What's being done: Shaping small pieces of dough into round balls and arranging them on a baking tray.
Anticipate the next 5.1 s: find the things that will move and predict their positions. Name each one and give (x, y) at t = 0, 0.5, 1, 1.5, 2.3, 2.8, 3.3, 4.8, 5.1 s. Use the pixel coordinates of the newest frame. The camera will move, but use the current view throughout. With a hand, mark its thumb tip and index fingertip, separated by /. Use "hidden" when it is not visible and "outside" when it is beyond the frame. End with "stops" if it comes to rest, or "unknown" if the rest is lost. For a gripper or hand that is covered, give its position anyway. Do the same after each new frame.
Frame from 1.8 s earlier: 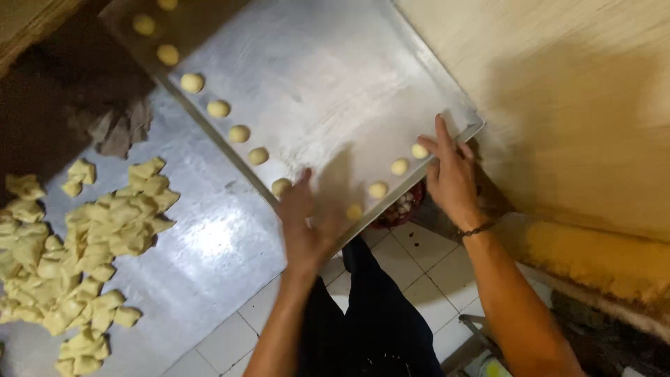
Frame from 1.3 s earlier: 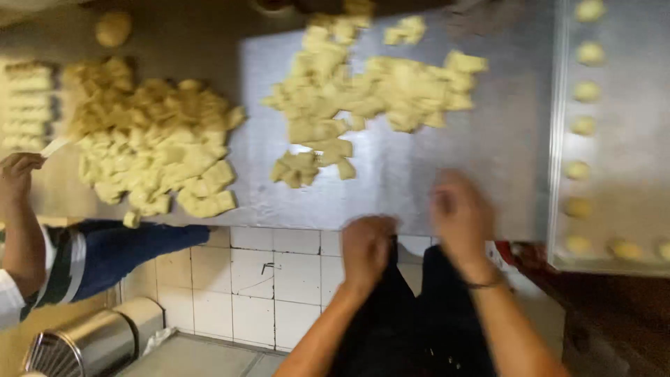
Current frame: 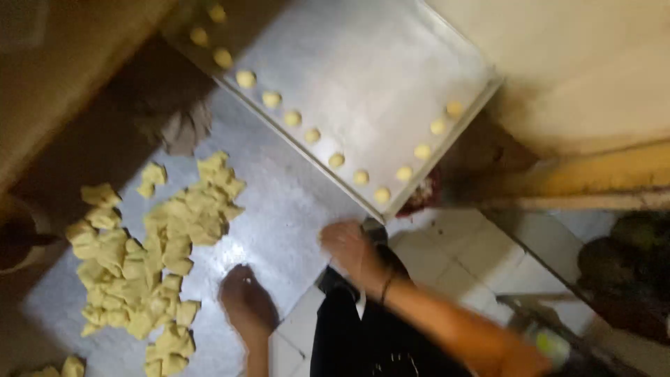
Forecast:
small yellow dough ball: hidden hidden hidden hidden (319, 239) (316, 241) (313, 243) (489, 118) (488, 102)
small yellow dough ball: hidden hidden hidden hidden hidden hidden hidden (330, 212) (415, 130)
left hand: (255, 276)/(259, 267) (254, 279)/(252, 266) (265, 270)/(266, 264) (257, 274)/(250, 265) (260, 281)/(254, 267) (272, 275)/(270, 261) (261, 277)/(258, 265) (323, 229)/(284, 200) (396, 160)/(371, 119)
right hand: (311, 274)/(306, 267) (311, 261)/(304, 253) (299, 276)/(298, 271) (321, 230)/(320, 220) (319, 252)/(317, 236) (311, 272)/(305, 267) (319, 245)/(319, 230) (465, 134)/(494, 101) (466, 131)/(484, 85)

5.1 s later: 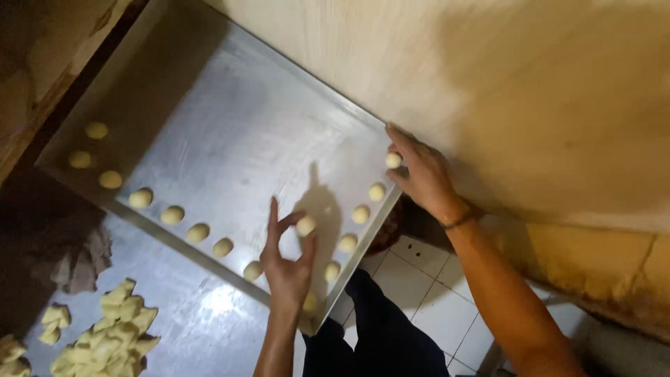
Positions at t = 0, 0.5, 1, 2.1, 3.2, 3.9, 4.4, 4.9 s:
small yellow dough ball: (394, 160) (396, 166) hidden hidden (414, 124) stops
small yellow dough ball: (306, 225) (373, 138) (365, 148) stops
small yellow dough piece: hidden hidden hidden outside (288, 320) hidden hidden (266, 332)
small yellow dough piece: hidden hidden hidden (209, 352) (221, 339) stops
left hand: (313, 233)/(271, 197) (377, 163)/(354, 112) (244, 292)/(206, 284) outside outside outside outside outside
right hand: (392, 171)/(397, 123) (393, 175)/(396, 122) (370, 164)/(362, 119) (221, 347)/(196, 327) (291, 354)/(283, 346) outside outside (265, 349)/(256, 345)

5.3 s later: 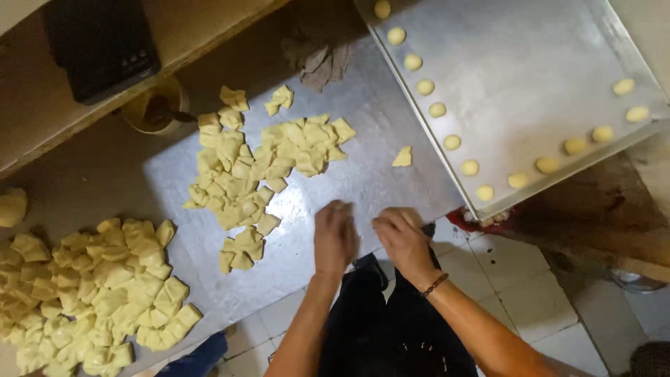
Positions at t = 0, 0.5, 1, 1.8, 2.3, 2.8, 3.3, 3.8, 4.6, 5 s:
small yellow dough piece: (404, 202) (403, 208) (383, 222) (614, 119) (606, 113) hidden hidden hidden (625, 61) (625, 61)
small yellow dough piece: (325, 203) (335, 206) (346, 210) (548, 113) (611, 79) (612, 33) stops
small yellow dough piece: hidden hidden hidden hidden hidden hidden hidden (273, 238) (326, 242) (318, 234)
flat strip of yellow dough: hidden hidden hidden hidden hidden hidden hidden (330, 167) (365, 190) (361, 188)
left hand: (343, 220)/(344, 207) (340, 210)/(341, 198) (357, 221)/(347, 196) (542, 129)/(552, 72) (589, 103)/(630, 37) (473, 128)/(463, 88) (297, 184)/(287, 163) (263, 246)/(261, 233) (312, 253)/(319, 237) (379, 216)/(378, 199)
right hand: (380, 229)/(378, 219) (390, 212)/(395, 195) (372, 231)/(384, 202) (598, 127)/(659, 85) (596, 122)/(638, 77) (616, 114)/(648, 59) (359, 168)/(350, 137) (397, 201)/(399, 169) (431, 202)/(443, 174) (417, 218)/(441, 190)

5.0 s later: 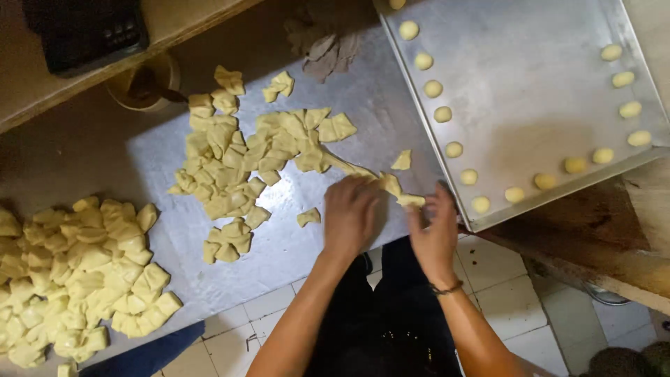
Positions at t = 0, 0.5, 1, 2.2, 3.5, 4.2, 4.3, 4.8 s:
small yellow dough piece: (411, 200) (422, 209) (385, 221) hidden (405, 213) (379, 227) (367, 235) (382, 226)
small yellow dough piece: (388, 184) (298, 194) (311, 273) hidden hidden (324, 262) hidden hidden
left hand: (374, 202)/(375, 185) (290, 205)/(292, 190) (309, 262)/(309, 251) (311, 248)/(315, 239) (308, 258)/(303, 243) (327, 247)/(326, 237) (325, 255)/(327, 235) (325, 246)/(329, 238)
right hand: (410, 209)/(437, 184) (418, 216)/(439, 186) (379, 232)/(380, 222) (369, 253)/(364, 243) (395, 227)/(396, 213) (375, 235)/(375, 224) (372, 240)/(368, 226) (376, 227)/(381, 209)

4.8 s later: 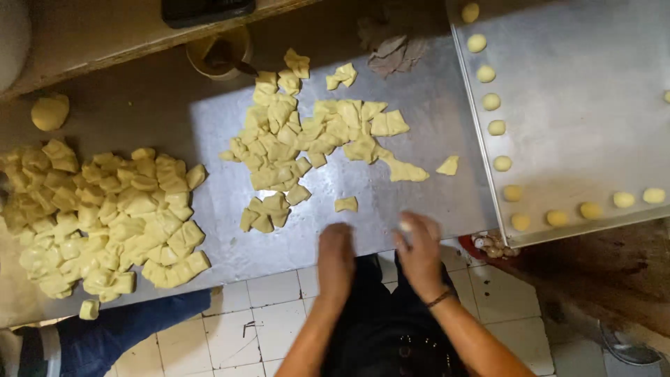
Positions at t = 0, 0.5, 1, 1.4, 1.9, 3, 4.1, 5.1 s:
small yellow dough piece: (345, 204) (345, 204) (345, 204) (345, 204) (345, 204) hidden hidden (338, 230)
small yellow dough piece: (405, 226) (421, 222) (391, 230) (424, 217) (389, 227) outside outside outside
small yellow dough piece: hidden hidden hidden (330, 231) hidden (544, 166) hidden outside
left hand: (346, 237)/(350, 231) (339, 244)/(339, 230) (359, 235)/(362, 225) (343, 240)/(340, 225) (354, 237)/(356, 227) (540, 177)/(544, 126) (663, 115)/outside (351, 233)/(345, 212)
right hand: (398, 227)/(407, 210) (404, 231)/(421, 206) (388, 234)/(391, 214) (404, 226)/(424, 202) (384, 234)/(389, 214) (641, 162)/outside outside (421, 227)/(445, 201)

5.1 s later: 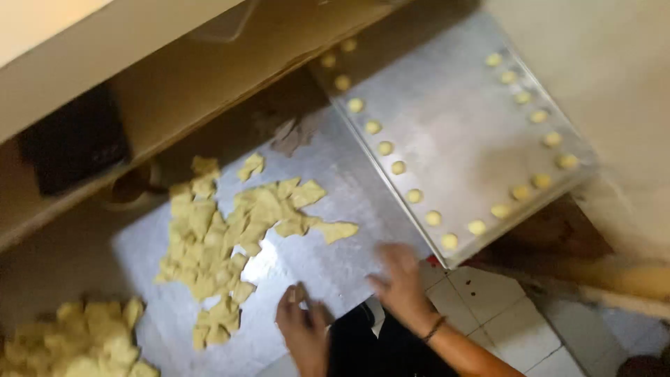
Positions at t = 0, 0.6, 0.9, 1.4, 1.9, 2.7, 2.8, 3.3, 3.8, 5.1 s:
small yellow dough piece: hidden hidden hidden (354, 283) hidden hidden hidden hidden (373, 257) hidden
small yellow dough piece: (303, 305) (310, 296) (314, 292) (291, 272) hidden hidden hidden hidden (293, 269) hidden
left hand: (316, 303)/(303, 285) (311, 283)/(314, 277) (292, 265)/(294, 258) (302, 281)/(301, 271) (292, 278)/(287, 266) (294, 282)/(292, 272) (299, 279)/(297, 267) (314, 285)/(311, 274) (303, 276)/(302, 265) (328, 275)/(325, 266)
right hand: (375, 271)/(383, 240) (359, 286)/(360, 278) (358, 294)/(358, 288) (352, 302)/(347, 292) (362, 269)/(359, 260) (375, 270)/(373, 263) (367, 273)/(362, 263) (349, 295)/(349, 285) (368, 270)/(365, 259) (344, 277)/(344, 254)

